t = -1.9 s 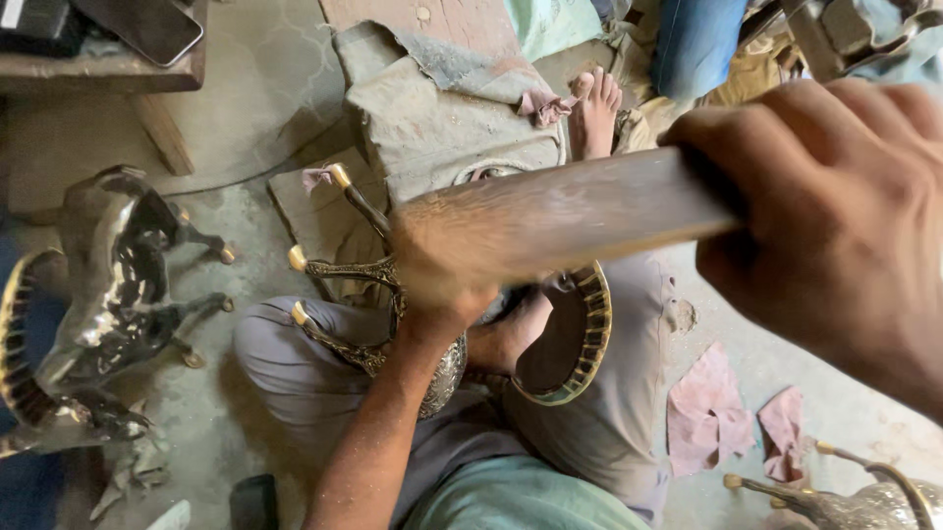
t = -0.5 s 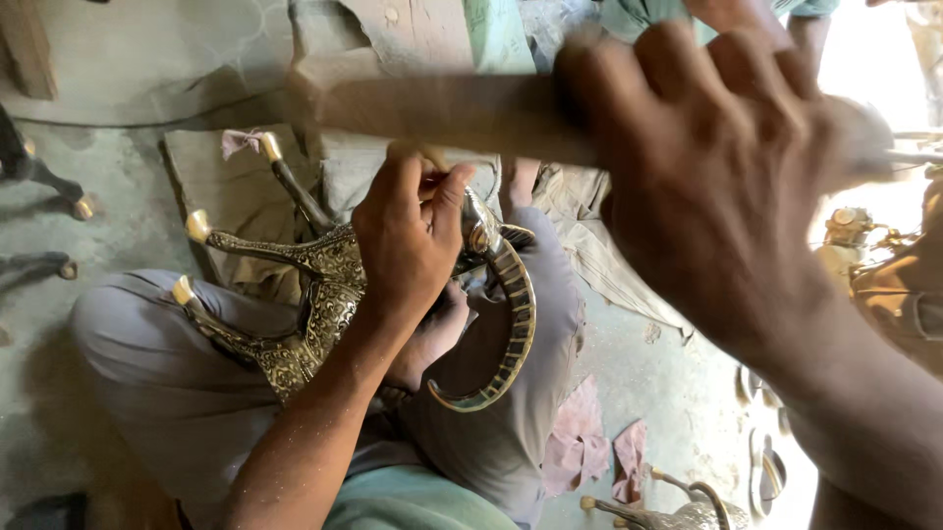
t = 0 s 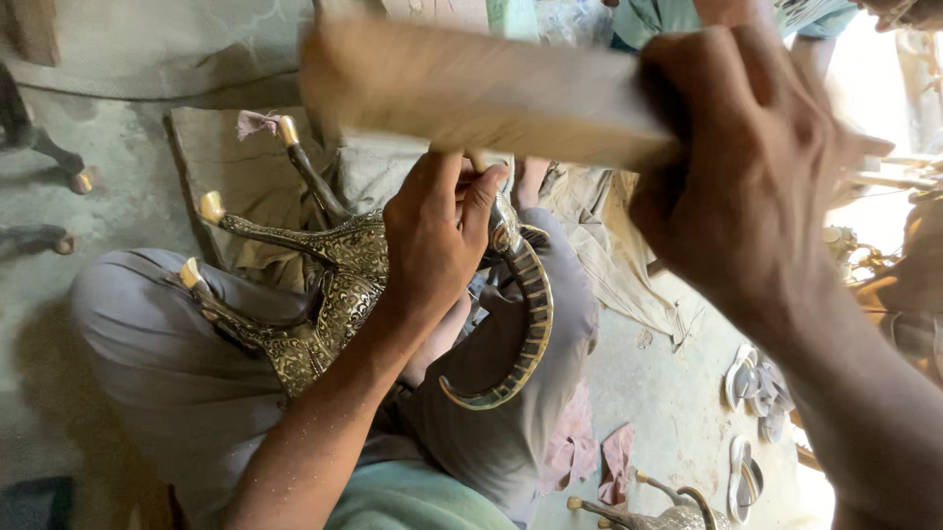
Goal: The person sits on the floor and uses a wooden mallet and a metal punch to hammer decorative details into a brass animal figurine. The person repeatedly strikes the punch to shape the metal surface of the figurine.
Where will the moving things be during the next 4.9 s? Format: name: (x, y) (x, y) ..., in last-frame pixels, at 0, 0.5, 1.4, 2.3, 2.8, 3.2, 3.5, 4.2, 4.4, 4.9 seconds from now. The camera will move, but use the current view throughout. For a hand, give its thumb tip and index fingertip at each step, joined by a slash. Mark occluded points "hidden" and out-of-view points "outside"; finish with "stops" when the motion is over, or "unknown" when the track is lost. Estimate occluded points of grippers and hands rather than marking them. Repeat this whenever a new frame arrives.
wooden mallet: (553, 106) (592, 123) (615, 77) (600, 123) (609, 126) (610, 118) (597, 117) (586, 106) (578, 117) (605, 201)
metal punch: (480, 162) (497, 176) (498, 171) (502, 181) (504, 181) (503, 178) (502, 175) (495, 183) (498, 190) (510, 188)
left hand: (505, 168)/(483, 149) (518, 182)/(497, 150) (518, 183)/(497, 148) (518, 195)/(496, 141) (521, 192)/(503, 152) (522, 197)/(499, 156) (522, 197)/(502, 158) (518, 204)/(499, 166) (521, 208)/(501, 181) (497, 218)/(485, 204)
right hand: (682, 116)/(675, 96) (699, 119)/(677, 93) (702, 124)/(701, 102) (694, 123)/(676, 104) (694, 128)/(681, 100) (699, 129)/(685, 102) (704, 131)/(685, 113) (686, 131)/(672, 113) (684, 138)/(669, 122) (702, 205)/(698, 181)

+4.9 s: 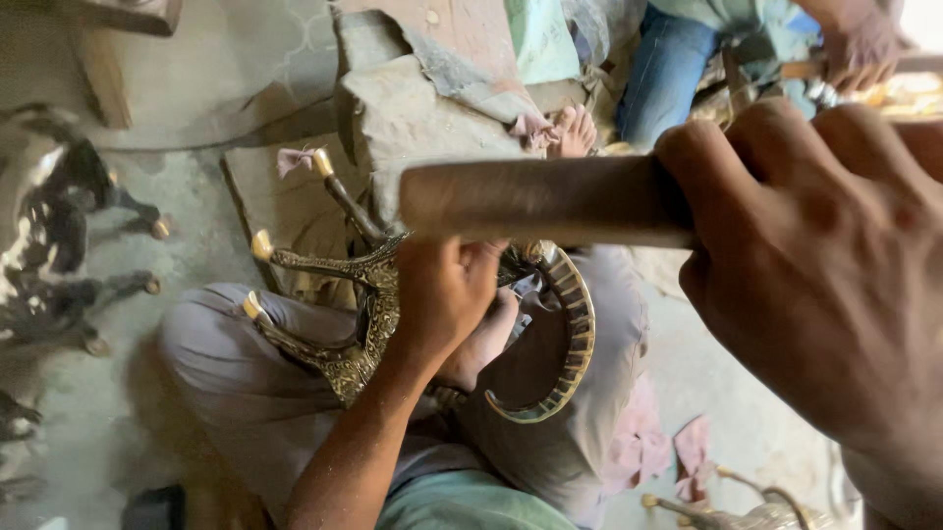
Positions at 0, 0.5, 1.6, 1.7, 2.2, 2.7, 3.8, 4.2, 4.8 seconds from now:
wooden mallet: (604, 202) (676, 131) (607, 164) (595, 152) (600, 167) (671, 252) (662, 239) (699, 240) (803, 247)
metal punch: (511, 197) (521, 194) (497, 210) (491, 210) (501, 224) (366, 201) (591, 215) (595, 192) (530, 194)
left hand: (503, 228)/(490, 215) (543, 211)/(524, 171) (525, 218)/(496, 216) (523, 221)/(495, 218) (524, 232)/(503, 222) (407, 212)/(378, 192) (530, 192)/(546, 187) (527, 180)/(554, 173) (524, 210)/(524, 173)
right hand: (710, 195)/(700, 170) (731, 183)/(742, 152) (685, 150)/(688, 141) (690, 154)/(697, 144) (700, 180)/(710, 161) (623, 284)/(653, 265) (645, 297)/(670, 280) (665, 287)/(696, 254) (746, 260)/(757, 231)

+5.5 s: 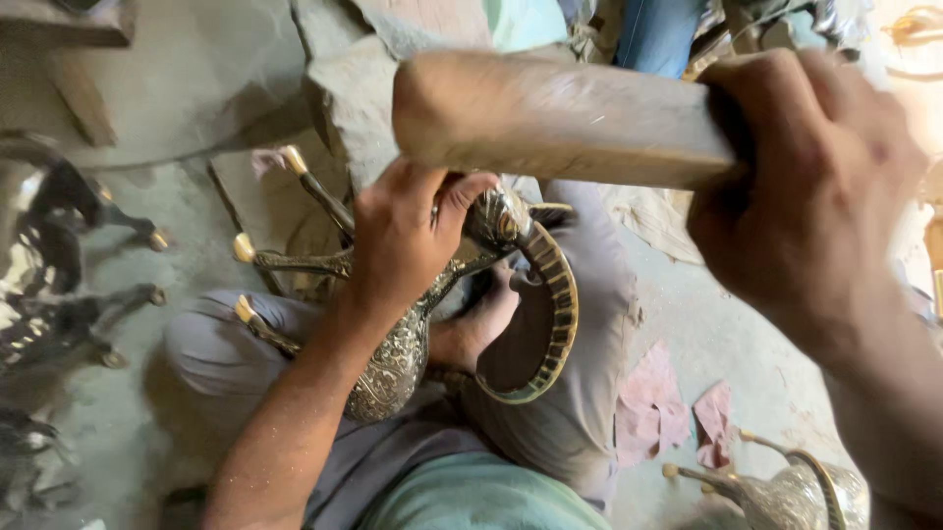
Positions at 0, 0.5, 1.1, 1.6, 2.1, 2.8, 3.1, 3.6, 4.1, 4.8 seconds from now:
wooden mallet: (619, 125) (705, 76) (665, 180) (678, 271) (692, 192) (675, 2) outside (653, 89) (680, 102) (690, 157)
metal punch: (506, 146) (535, 137) (594, 176) (552, 163) (508, 148) (458, 144) (482, 156) (459, 167) (316, 236) hidden
left hand: (488, 175)/(466, 150) (521, 164)/(494, 121) (508, 184)/(560, 148) (490, 190)/(528, 169) (508, 188)/(499, 132) (490, 176)/(465, 155) (498, 187)/(474, 152) (493, 184)/(468, 163) (365, 246)/(340, 235) (246, 475)/(234, 462)
right hand: (729, 130)/(722, 104) (759, 152)/(792, 54) (699, 227)/(721, 184) (682, 274)/(718, 242) (701, 243)/(743, 195) (746, 95)/outside (728, 88)/outside (714, 72)/(694, 19) (667, 175)/(702, 127) (603, 244)/(645, 215)

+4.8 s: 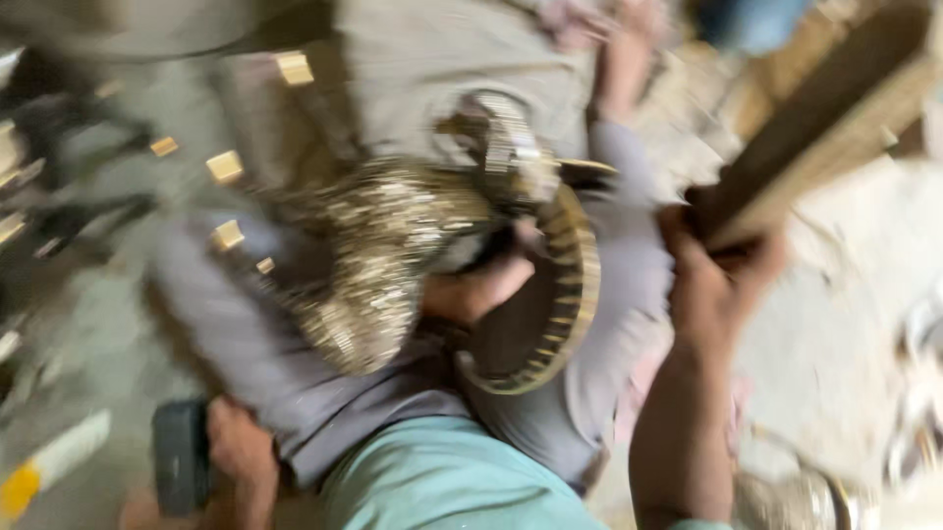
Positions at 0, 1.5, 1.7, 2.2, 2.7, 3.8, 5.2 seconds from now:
wooden mallet: (803, 132) (645, 398) (645, 398) (645, 371) (733, 279) (932, 241) (756, 82)
metal punch: hidden (529, 514) (360, 336) (347, 132) (505, 66) (614, 181) (499, 124)
left hand: (249, 393)/(239, 379) (522, 508)/(535, 469) (380, 347)/(389, 327) (388, 166)/(371, 112) (541, 128)/(516, 57) (565, 183)/(594, 160) (524, 136)/(522, 103)
right hand: (671, 219)/(728, 194) (574, 496)/(617, 475) (709, 367)/(733, 351) (620, 386)/(641, 391) (700, 332)/(731, 286) (765, 288)/(851, 248) (878, 133)/(918, 23)

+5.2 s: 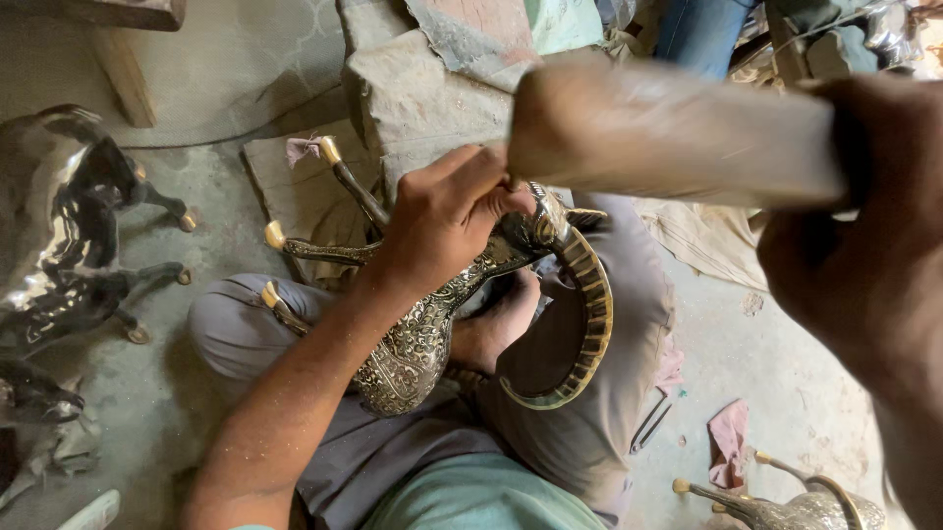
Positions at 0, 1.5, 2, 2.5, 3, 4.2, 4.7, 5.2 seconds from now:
wooden mallet: (707, 144) (839, 122) (834, 208) (696, 304) (821, 171) (620, 111) (823, 27) (738, 252)
metal punch: (511, 183) (543, 155) (599, 211) (569, 271) (526, 167) hidden (537, 152) (585, 239)
left hand: (532, 190)/(529, 166) (555, 194)/(541, 143) (564, 209)/(576, 197) (547, 233)/(564, 235) (541, 204)/(529, 154) (527, 183)/(498, 167) (551, 190)/(533, 150) (550, 207)/(571, 209)
right hand: (799, 172)/(807, 101) (826, 195)/(819, 135) (747, 249)/(780, 224) (737, 285)/(779, 274) (815, 229)/(864, 206) (769, 135)/(748, 63) (807, 128)/(811, 84) (781, 187)/(811, 182)

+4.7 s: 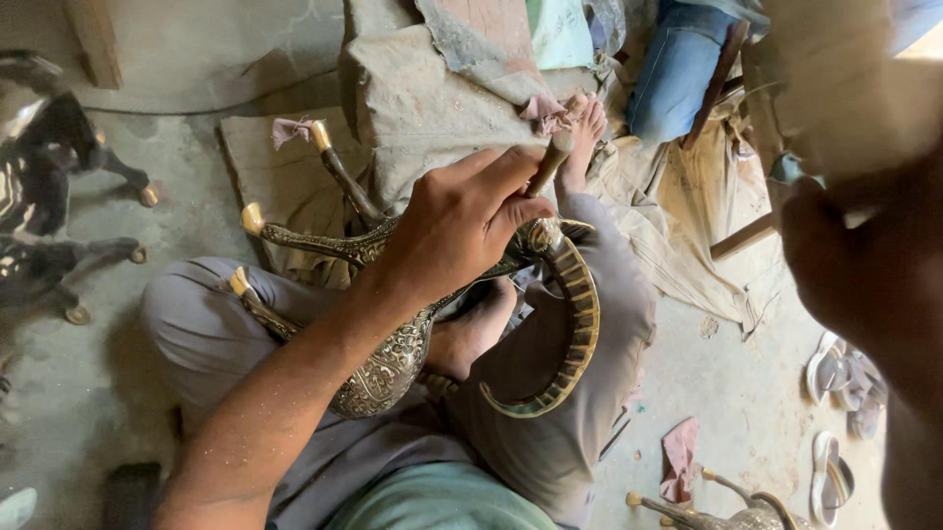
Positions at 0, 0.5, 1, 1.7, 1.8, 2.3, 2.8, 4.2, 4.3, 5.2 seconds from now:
wooden mallet: (832, 96) (721, 289) (752, 167) (574, 84) (510, 52) (540, 48) (471, 58) (419, 128) (406, 135) (405, 130)
metal punch: (547, 169) (579, 260) (542, 208) (470, 181) (467, 179) (442, 182) (450, 175) (434, 201) (432, 201) (453, 210)
left hand: (554, 208)/(543, 166) (548, 225)/(569, 229) (525, 225)/(546, 192) (506, 196)/(481, 198) (507, 197)/(481, 199) (481, 187)/(455, 180) (490, 180)/(454, 179) (473, 195)/(439, 195) (472, 197)/(435, 193) (484, 210)/(463, 214)
right hand: (792, 184)/(801, 145) (760, 234)/(789, 233) (753, 208)/(787, 177) (651, 31)/(629, 39) (618, 39)/(609, 40) (680, 45)/(639, 26) (585, 19)/(529, 13) (464, 86)/(485, 92) (459, 83)/(481, 90) (479, 94)/(509, 104)

